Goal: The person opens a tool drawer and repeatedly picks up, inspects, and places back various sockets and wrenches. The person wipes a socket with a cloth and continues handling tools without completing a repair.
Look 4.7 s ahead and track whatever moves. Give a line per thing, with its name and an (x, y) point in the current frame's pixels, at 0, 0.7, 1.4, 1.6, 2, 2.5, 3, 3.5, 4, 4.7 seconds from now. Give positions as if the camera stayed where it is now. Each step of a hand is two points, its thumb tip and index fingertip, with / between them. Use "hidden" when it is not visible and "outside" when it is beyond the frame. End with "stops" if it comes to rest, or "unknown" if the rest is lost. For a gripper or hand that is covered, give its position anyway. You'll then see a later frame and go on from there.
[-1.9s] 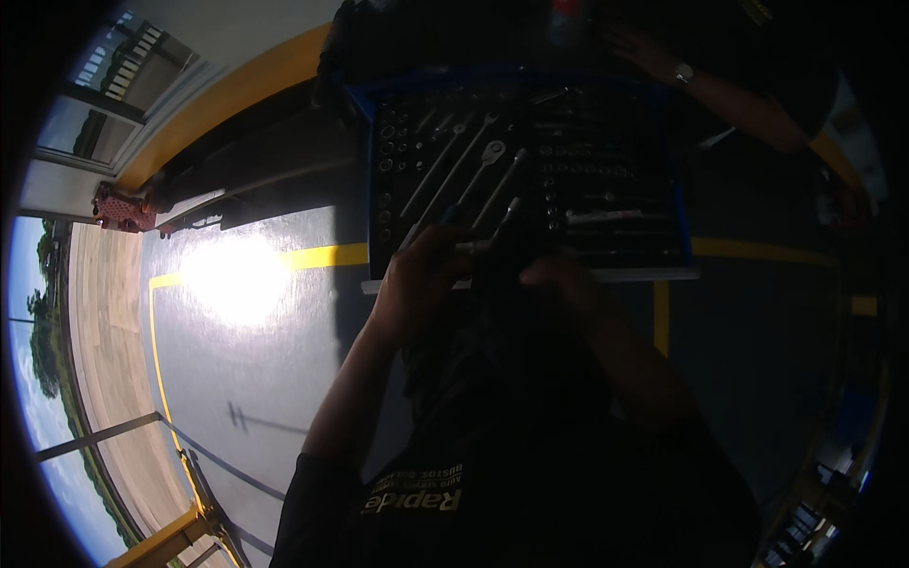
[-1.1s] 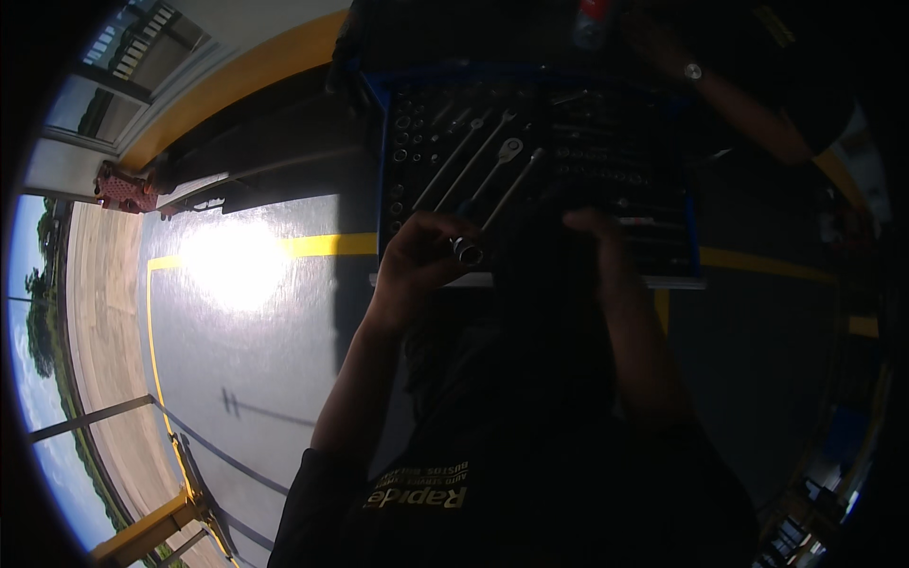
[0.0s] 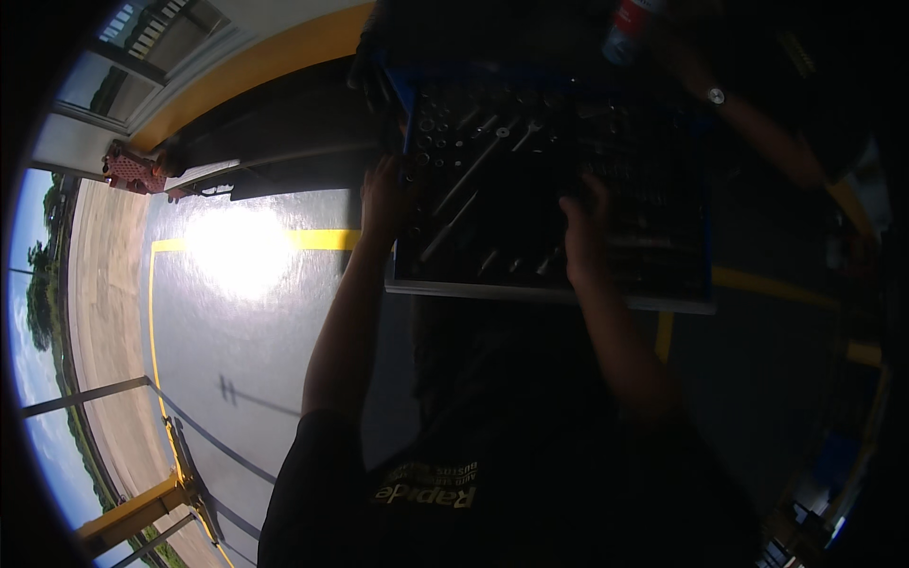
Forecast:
dark navy cloth: (518, 192) (532, 205) (532, 205) (532, 205) (534, 202) (577, 185) (549, 277) (549, 296) (552, 287) (574, 298)
chrome socket: hidden hidden hidden hidden (457, 166) (473, 210) (504, 228) (534, 245) (563, 263) (573, 263)
left hand: (420, 178)/(412, 165) (417, 175)/(414, 168) (422, 163)/(409, 154) (424, 161)/(409, 150) (444, 175)/(439, 162) (460, 226)/(472, 199) (523, 273)/(534, 268) (531, 298)/(526, 282) (553, 276)/(545, 256) (567, 280)/(562, 247)
right hand: (565, 193)/(584, 174) (798, 477)/(827, 441) (804, 506)/(838, 468) (803, 502)/(837, 457) (577, 175)/(600, 153) (606, 175)/(605, 175) (545, 296)/(551, 254) (544, 280)/(547, 273) (571, 244)/(565, 247) (592, 234)/(582, 231)

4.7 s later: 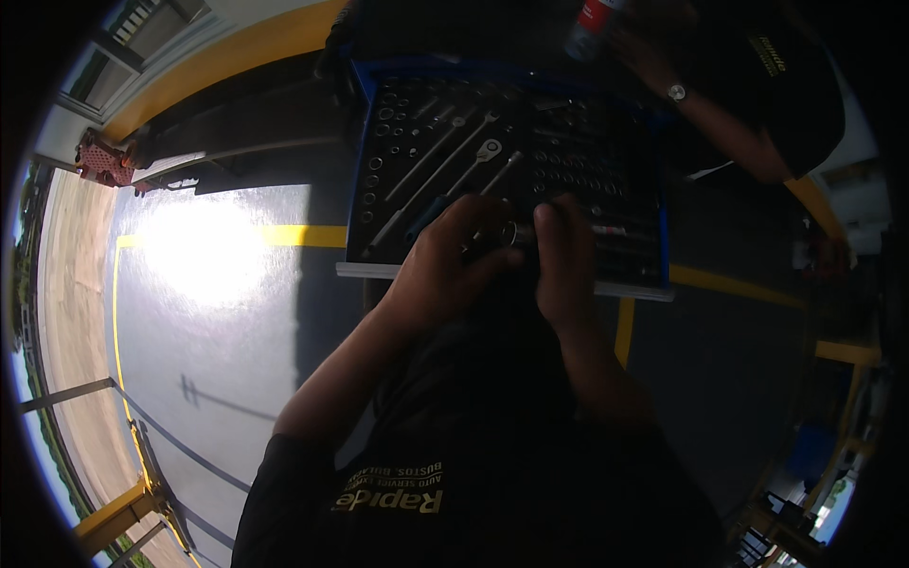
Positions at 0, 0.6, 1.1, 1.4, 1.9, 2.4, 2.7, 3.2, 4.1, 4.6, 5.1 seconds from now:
dark navy cloth: (523, 277) (523, 272) (542, 209) (510, 238) (525, 265) (501, 266) (495, 259) (510, 258) (502, 257) (498, 246) (497, 247)
chrome socket: (517, 233) (508, 237) (467, 201) (465, 229) (453, 235) (462, 231) (462, 231) (462, 232) (464, 216) (464, 208) (472, 228)
left hand: (514, 255)/(509, 224) (504, 250)/(498, 217) (446, 178)/(472, 194) (462, 195)/(477, 209) (456, 171)/(470, 207) (463, 184)/(468, 209) (468, 202)/(452, 216) (456, 185)/(470, 213) (475, 201)/(477, 211) (475, 194)/(477, 197) (472, 203)/(471, 228)
right hand: (539, 211)/(530, 210) (532, 202)/(516, 204) (538, 206)/(528, 186) (474, 264)/(484, 221) (540, 241)/(534, 214) (475, 272)/(479, 228) (484, 279)/(479, 236) (552, 229)/(532, 214) (502, 265)/(488, 232) (488, 230)/(490, 202) (509, 262)/(488, 225)

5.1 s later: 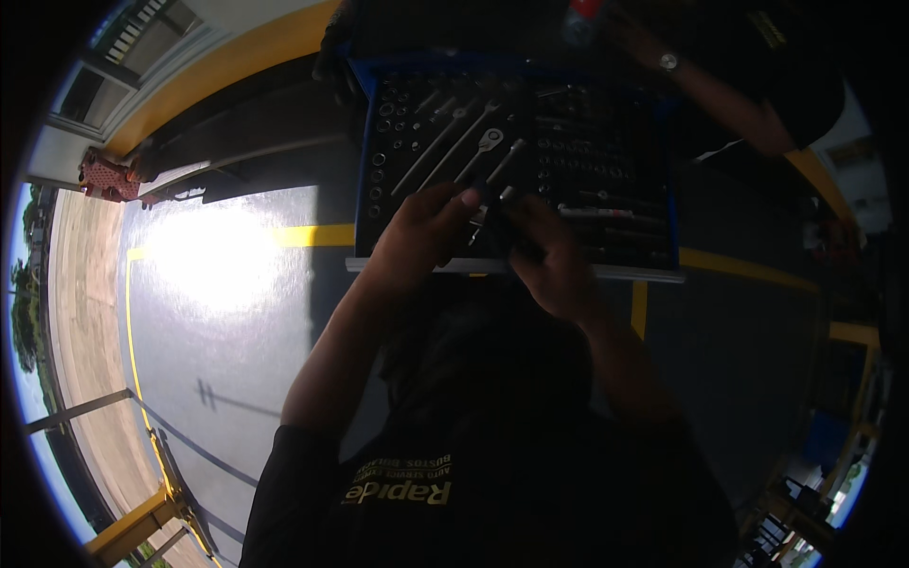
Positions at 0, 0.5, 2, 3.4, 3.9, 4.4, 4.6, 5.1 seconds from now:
dark navy cloth: (504, 234) (525, 257) (497, 245) (513, 243) stops
left hand: (475, 191)/(476, 216) (442, 171)/(471, 211) (470, 202)/(472, 217) (466, 237)/(462, 210) (381, 143)/(369, 136) (386, 150)/(376, 137) (385, 147)/(373, 135) (381, 144)/(370, 134)
right hand: (516, 248)/(493, 212) (539, 224)/(524, 200) (504, 260)/(483, 219) (546, 239)/(521, 227) (538, 218)/(536, 202) (529, 227)/(528, 201) stops

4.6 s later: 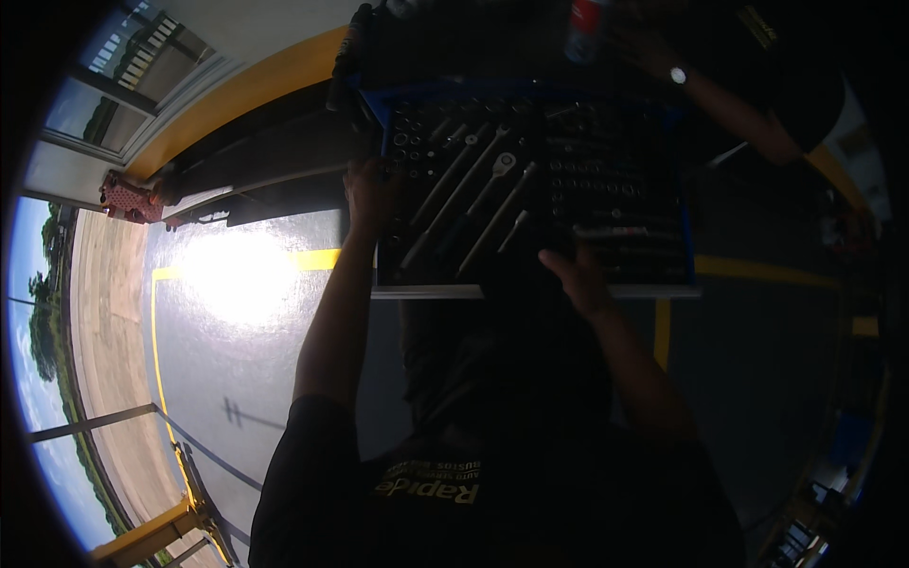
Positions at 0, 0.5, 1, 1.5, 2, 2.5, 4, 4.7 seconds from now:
dark navy cloth: (525, 267) (523, 267) (520, 265) (524, 261) (571, 231) (551, 249) (549, 305) (545, 303)
chrome socket: (399, 153) hidden hidden hidden (508, 209) hidden (535, 285) (540, 273)
left hand: (401, 175)/(388, 164) (396, 173)/(385, 163) (398, 159)/(384, 144) (395, 151)/(378, 134) (480, 199)/(483, 199) (512, 225)/(501, 215) (531, 299)/(540, 269) (523, 289)/(536, 263)
right hand: (543, 253)/(541, 227) (543, 252)/(541, 227) (544, 250)/(539, 226) (552, 240)/(545, 219) (614, 183)/(578, 173) (558, 233)/(542, 221) (551, 285)/(533, 264) (545, 276)/(530, 263)

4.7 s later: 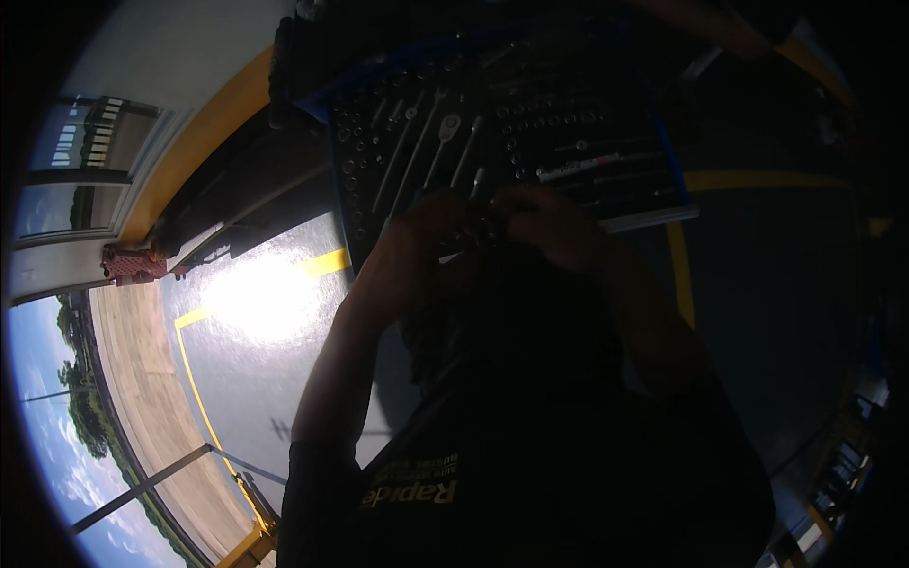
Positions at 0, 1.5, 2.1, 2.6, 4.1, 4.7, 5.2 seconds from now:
dark navy cloth: (514, 258) (515, 270) (514, 271) (516, 270) (510, 243) (312, 334) (319, 355)
chrome socket: (480, 231) (480, 243) (482, 240) (484, 241) (444, 278) (288, 371) (314, 389)
left hand: (480, 250)/(487, 220) (480, 262)/(484, 234) (479, 262)/(481, 235) (479, 261)/(482, 236) (453, 310)/(445, 264) (286, 384)/(292, 356) (302, 395)/(313, 371)
right hand: (505, 230)/(490, 221) (510, 248)/(510, 240) (511, 243)/(513, 237) (506, 242)/(513, 239) (563, 192)/(520, 180) (342, 311)/(324, 276) (315, 320)/(301, 315)

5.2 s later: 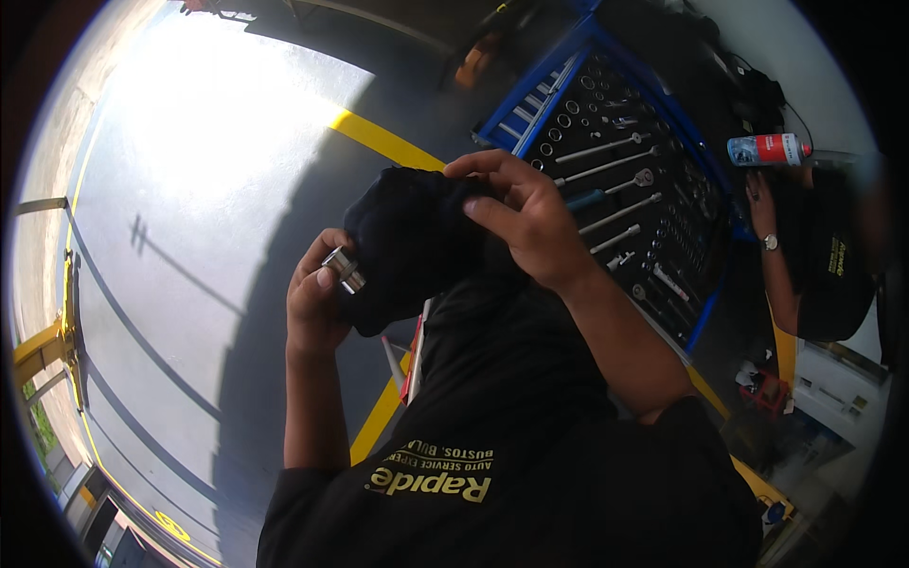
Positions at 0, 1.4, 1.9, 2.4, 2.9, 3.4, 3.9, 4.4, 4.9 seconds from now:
dark navy cloth: (415, 241) (404, 246) (403, 256) (405, 268) (433, 284) (614, 261) (634, 288) (672, 322) (648, 332)
chrome socket: (344, 270) (347, 277) (353, 281) (355, 283) (379, 299) (576, 268) (575, 228) (624, 273) (631, 298)
left hand: (327, 267)/(351, 241) (334, 276)/(353, 254) (337, 279)/(360, 258) (338, 277)/(367, 261) (363, 300)/(393, 283) (583, 289)/(581, 258) (581, 239)/(576, 216) (619, 286)/(617, 263) (630, 309)/(628, 289)
right hand: (468, 205)/(451, 180) (452, 178)/(439, 168) (429, 203)/(428, 181) (433, 193)/(423, 198) (476, 192)/(449, 222) (554, 261)/(561, 255) (605, 264)/(606, 240) (663, 310)/(665, 260) (666, 313)/(667, 282)

